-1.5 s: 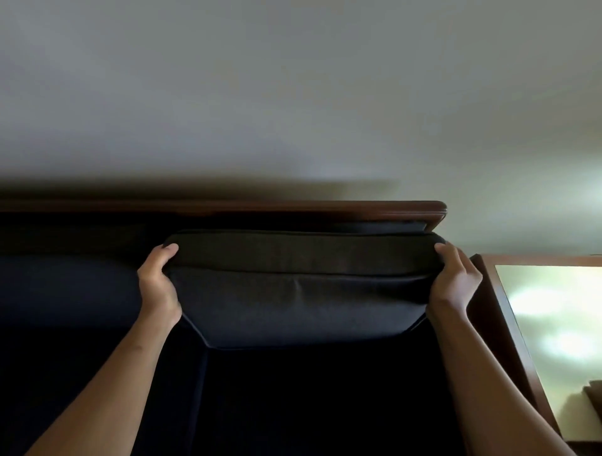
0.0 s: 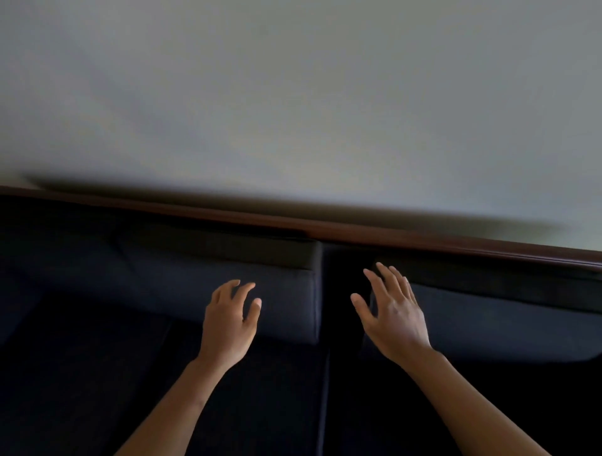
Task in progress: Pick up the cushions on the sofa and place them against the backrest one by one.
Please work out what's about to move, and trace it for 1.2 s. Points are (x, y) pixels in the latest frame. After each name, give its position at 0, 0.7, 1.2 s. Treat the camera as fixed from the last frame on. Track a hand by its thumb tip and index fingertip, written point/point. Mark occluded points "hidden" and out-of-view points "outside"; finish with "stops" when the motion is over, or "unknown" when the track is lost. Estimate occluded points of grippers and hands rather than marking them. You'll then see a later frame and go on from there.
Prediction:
dark sofa back cushion: (221, 277) (241, 282) (245, 282)
left hand: (257, 301)/(252, 285) (157, 275)/(169, 218) (163, 275)/(178, 225)
right hand: (354, 295)/(367, 270) (258, 293)/(275, 230) (267, 288)/(279, 239)

